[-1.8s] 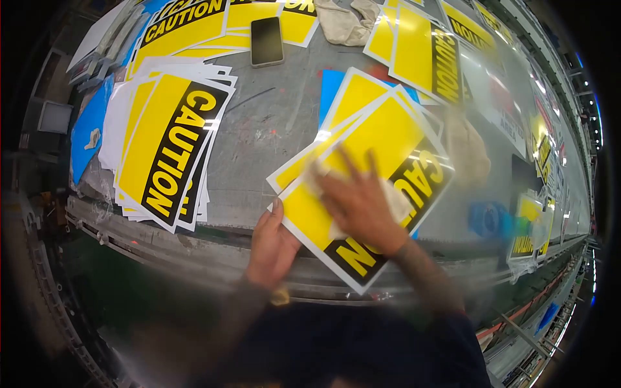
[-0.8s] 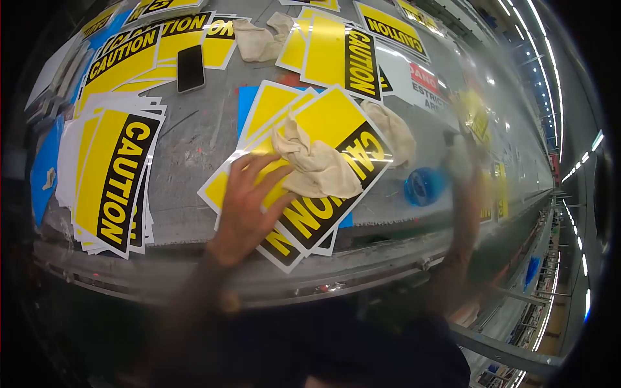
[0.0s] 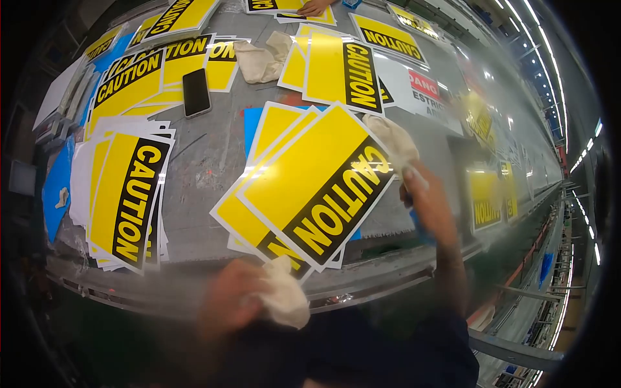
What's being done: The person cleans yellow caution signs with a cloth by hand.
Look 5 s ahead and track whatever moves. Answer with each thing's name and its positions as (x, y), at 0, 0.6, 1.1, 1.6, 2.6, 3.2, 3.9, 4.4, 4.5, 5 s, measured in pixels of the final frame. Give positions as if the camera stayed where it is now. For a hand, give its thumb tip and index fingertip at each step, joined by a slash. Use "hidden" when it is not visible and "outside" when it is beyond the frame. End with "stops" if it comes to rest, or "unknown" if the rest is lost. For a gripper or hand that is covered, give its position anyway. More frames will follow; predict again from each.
yellow caution sign: (318, 180) (318, 180) (318, 180) (318, 180) (293, 191) stops
cream wiping cloth: (283, 291) (306, 283) hidden hidden (373, 170) (298, 216) (349, 173) (334, 217) (366, 182) (332, 180)
blue spray bottle: (419, 213) (444, 196) stops
left hand: (260, 302)/(269, 287) (277, 289)/(290, 276) (453, 290)/(455, 275) (445, 241)/(454, 224) (237, 236)/(202, 208) (234, 226)/(226, 205) (234, 227)/(227, 209) (255, 233)/(249, 214) stops
right hand: (398, 175)/(392, 177) (503, 181)/(484, 161) (467, 180)/(458, 168) (455, 207)/(451, 193) (381, 149)/(376, 153) (297, 240)/(282, 214) (351, 186)/(347, 161) (340, 232)/(328, 210) (361, 205)/(355, 181) (323, 207)/(312, 182)

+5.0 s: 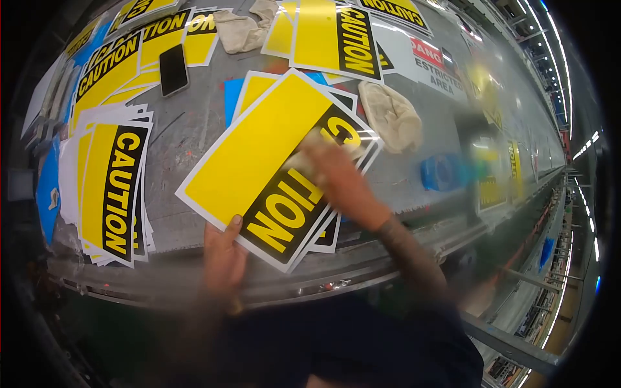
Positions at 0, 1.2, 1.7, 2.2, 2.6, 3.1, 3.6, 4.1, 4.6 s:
yellow caution sign: (279, 167) (276, 159) (291, 174) (291, 173) (293, 172) (292, 175) (286, 170) stops
cream wiping cloth: (322, 155) (248, 222) (273, 161) (251, 161) (221, 197) (250, 174) (289, 110) (271, 142) (322, 99)
left hand: (239, 216)/(230, 195) (215, 210)/(235, 196) (252, 232)/(240, 205) (252, 232)/(239, 206) (250, 234)/(238, 214) (251, 231)/(240, 204) (251, 231)/(239, 206) stops
right hand: (313, 186)/(300, 158) (260, 250)/(226, 229) (270, 186)/(251, 163) (256, 172)/(239, 148) (231, 214)/(204, 188) (255, 196)/(228, 180) (292, 121)/(284, 96) (277, 157)/(258, 132) (319, 117)/(312, 89)

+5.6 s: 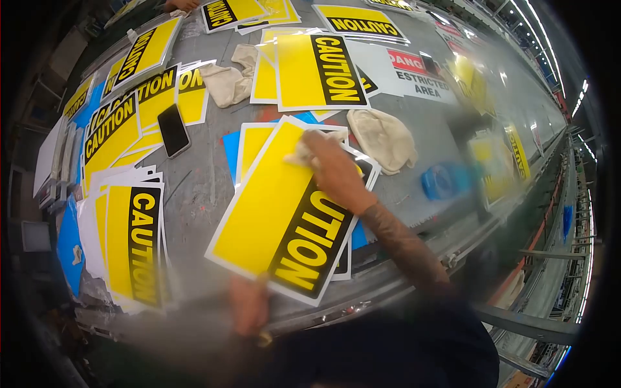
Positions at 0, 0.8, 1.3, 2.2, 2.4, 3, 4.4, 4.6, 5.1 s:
cream wiping cloth: (312, 148) (273, 260) (284, 246) (319, 247) (296, 283) (331, 174) hidden hidden (275, 162)
left hand: (265, 273)/(248, 254) (237, 258)/(250, 244) (252, 261)/(241, 242) (256, 264)/(240, 245) (254, 264)/(240, 246) (234, 259)/(235, 240) (258, 277)/(245, 247) (256, 275)/(241, 244) (256, 277)/(240, 241)
right hand: (309, 170)/(301, 145) (291, 270)/(264, 257) (297, 256)/(273, 237) (342, 218)/(332, 196) (295, 290)/(286, 251) (327, 194)/(315, 171) (237, 263)/(217, 247) (239, 273)/(217, 257) (272, 197)/(259, 180)

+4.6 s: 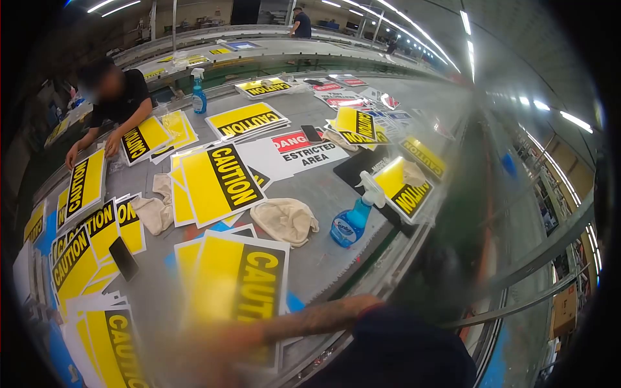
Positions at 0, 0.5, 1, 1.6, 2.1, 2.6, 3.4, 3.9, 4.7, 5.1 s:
yellow caution sign: (235, 294) (234, 299) (222, 307) (225, 313) (227, 312) (216, 309) (230, 309) (229, 301) (226, 309) (233, 305)
cream wiping cloth: hidden (205, 269) (197, 351) (217, 263) (232, 256) (219, 368) (286, 244) (213, 337) (214, 336) (220, 335)
left hand: (225, 358)/(206, 340) (224, 359)/(203, 336) (176, 357)/(185, 334) (197, 348)/(200, 336) (200, 347)/(200, 336) (184, 354)/(196, 336) outside (195, 348)/(178, 335) (195, 353)/(174, 332) (195, 348)/(180, 333)
right hand: (208, 357)/(187, 349) (212, 296)/(198, 285) (216, 372)/(192, 359) (220, 280)/(209, 265) (234, 270)/(221, 255) (229, 369)/(219, 363) (305, 247)/(290, 236) (230, 349)/(205, 336) (226, 336)/(209, 330) (228, 331)/(215, 326)

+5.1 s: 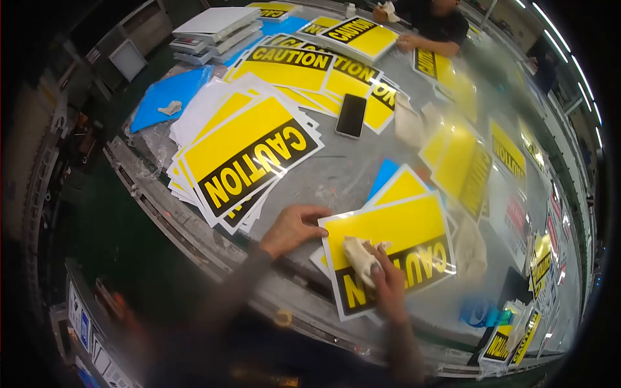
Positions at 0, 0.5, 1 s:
yellow caution sign: (388, 252) (394, 251) (401, 253)
left hand: (325, 236)/(330, 213) (334, 236)/(333, 216) (340, 232)/(345, 211)

